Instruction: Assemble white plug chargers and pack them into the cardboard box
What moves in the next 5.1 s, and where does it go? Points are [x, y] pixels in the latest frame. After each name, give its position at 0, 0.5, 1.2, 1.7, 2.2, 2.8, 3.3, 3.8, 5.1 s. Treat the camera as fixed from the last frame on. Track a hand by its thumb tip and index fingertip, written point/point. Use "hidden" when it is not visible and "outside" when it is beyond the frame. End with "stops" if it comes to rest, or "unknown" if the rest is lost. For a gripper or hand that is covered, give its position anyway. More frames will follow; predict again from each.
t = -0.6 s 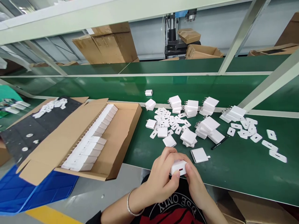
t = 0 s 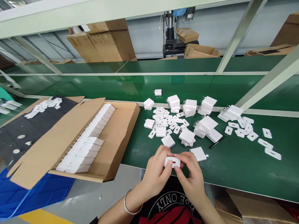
white plug charger: [172, 162] [160, 153] [168, 162] [172, 167] [173, 168] [175, 171] [175, 170] [174, 169] [172, 169]
white slotted cover plate: [172, 162] [181, 149] stops
black tweezers: [217, 142] [217, 142] [223, 140] [247, 154] [210, 165] [209, 173] [208, 171] [207, 170] [200, 165]
left hand: [172, 158]/[175, 160] [162, 153]/[161, 152] [172, 164]/[172, 157] [172, 166]/[174, 158] [174, 167]/[175, 158] [176, 170]/[177, 162] [175, 169]/[177, 162] [176, 168]/[176, 160] [173, 168]/[173, 159]
right hand: [176, 164]/[174, 156] [196, 152]/[194, 146] [227, 153]/[217, 145] [241, 152]/[235, 155] [212, 162]/[207, 163] [206, 168]/[208, 171] [204, 167]/[206, 170] [202, 165]/[205, 168] [198, 161]/[198, 164]

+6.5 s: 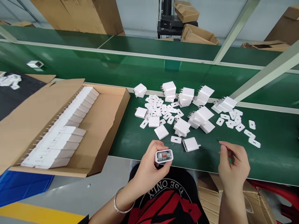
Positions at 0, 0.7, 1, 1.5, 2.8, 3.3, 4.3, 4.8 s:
white plug charger: [164, 156] [156, 152] [153, 152] [160, 157] [162, 150] [161, 150] [161, 151] [157, 151]
white slotted cover plate: [176, 139] [177, 140] [173, 150] [161, 159] [162, 154] [161, 155] [161, 156] [155, 159]
black tweezers: [228, 149] [220, 141] stops
left hand: [168, 159]/[167, 153] [147, 148]/[159, 149] [141, 147]/[157, 150] [151, 154]/[164, 156] [158, 152]/[167, 150] [155, 148]/[165, 149] [157, 151]/[167, 151] [150, 142]/[161, 137]
right hand: [222, 146]/[218, 144] [178, 147]/[178, 141] [176, 151]/[174, 152] [166, 160]/[160, 153] [164, 150]/[160, 146] [160, 153]/[160, 146] [165, 152]/[160, 148] [162, 156]/[160, 141]

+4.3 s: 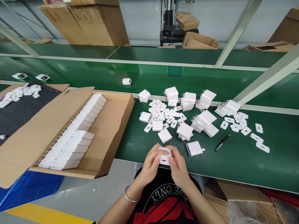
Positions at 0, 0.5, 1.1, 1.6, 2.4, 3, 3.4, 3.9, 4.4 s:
white plug charger: [164, 155] [160, 155] [88, 120] [87, 126] [89, 129] stops
white plug charger: [157, 126] [157, 126] [157, 126] [157, 126] [158, 122] [156, 134] [147, 118] [152, 115] [157, 119]
left hand: [160, 155]/[170, 155] [154, 146]/[164, 141] [97, 120]/[93, 117] [95, 126]/[89, 121] [154, 127]/[161, 117] [159, 138]/[159, 126] [141, 123]/[152, 116] [150, 117]/[159, 113] [154, 122]/[161, 113]
right hand: [168, 156]/[163, 152] [165, 159]/[163, 145] [164, 156]/[163, 145] [188, 161]/[186, 155] [232, 132]/[230, 126] [224, 125]/[226, 123] [224, 125]/[226, 123] [224, 126]/[226, 124] [229, 124]/[229, 123]

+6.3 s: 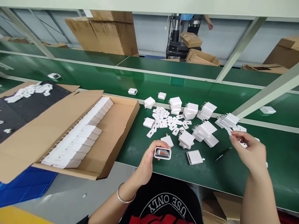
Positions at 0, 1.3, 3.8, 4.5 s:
white plug charger: [163, 152] [172, 158] [148, 152] [172, 163]
white slotted cover plate: [230, 133] [172, 164] [148, 156] [172, 171]
white plug charger: [162, 96] [162, 96] [221, 133] [219, 134]
white plug charger: [133, 91] [133, 91] [227, 135] [227, 136]
left hand: [151, 149]/[167, 150] [168, 160]/[178, 152] [145, 149]/[150, 150] [167, 167]/[178, 161]
right hand: [229, 135]/[229, 134] [175, 159]/[173, 149] [226, 140]/[229, 138] [177, 168]/[176, 157]

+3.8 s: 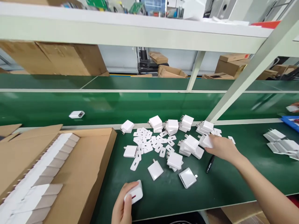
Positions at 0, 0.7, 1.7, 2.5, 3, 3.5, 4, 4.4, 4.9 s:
white plug charger: [134, 192] [165, 212] [154, 215] [135, 219] [51, 183] hidden hidden hidden hidden
white slotted cover plate: [135, 197] [166, 216] [159, 218] [147, 209] hidden hidden hidden hidden hidden
white plug charger: [77, 114] [77, 114] [77, 114] [77, 114] [77, 114] [77, 114] [77, 114] [187, 112] [207, 100]
left hand: [129, 192]/[136, 186] [159, 213]/[170, 197] outside/[164, 201] [134, 211]/[131, 177] [65, 173]/[65, 170] [74, 162]/[70, 156] [165, 109]/[165, 103] [177, 116]/[177, 113] [195, 106]/[202, 92]
right hand: [208, 146]/[210, 143] [170, 211]/[166, 193] [162, 204]/[160, 193] [159, 205]/[152, 187] [217, 155]/[215, 151] [217, 145]/[215, 140] [212, 142]/[213, 141] [212, 141]/[213, 141] [215, 141]/[212, 139]

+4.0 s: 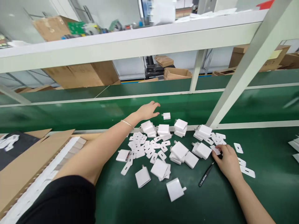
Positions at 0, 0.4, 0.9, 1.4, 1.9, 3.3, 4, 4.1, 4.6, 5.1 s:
black tweezers: [206, 174] [206, 174] [206, 174] [206, 174] [206, 174] outside outside outside outside outside
white plug charger: [166, 116] [176, 116] [182, 103] [143, 171] [141, 198] outside outside outside outside outside
white slotted cover plate: [215, 150] [216, 149] [217, 149] [223, 148] [215, 162] stops
left hand: [158, 113]/[159, 107] [175, 119]/[175, 116] [177, 110]/[182, 94] [145, 168]/[147, 155] [144, 207]/[147, 182] outside/[151, 212] outside/[152, 211] outside/[153, 212] outside/[154, 208] outside/[150, 206]
right hand: [212, 150]/[214, 148] [212, 149]/[214, 148] [214, 149]/[213, 146] [221, 150]/[221, 144] [215, 170]/[208, 163] outside outside outside outside outside

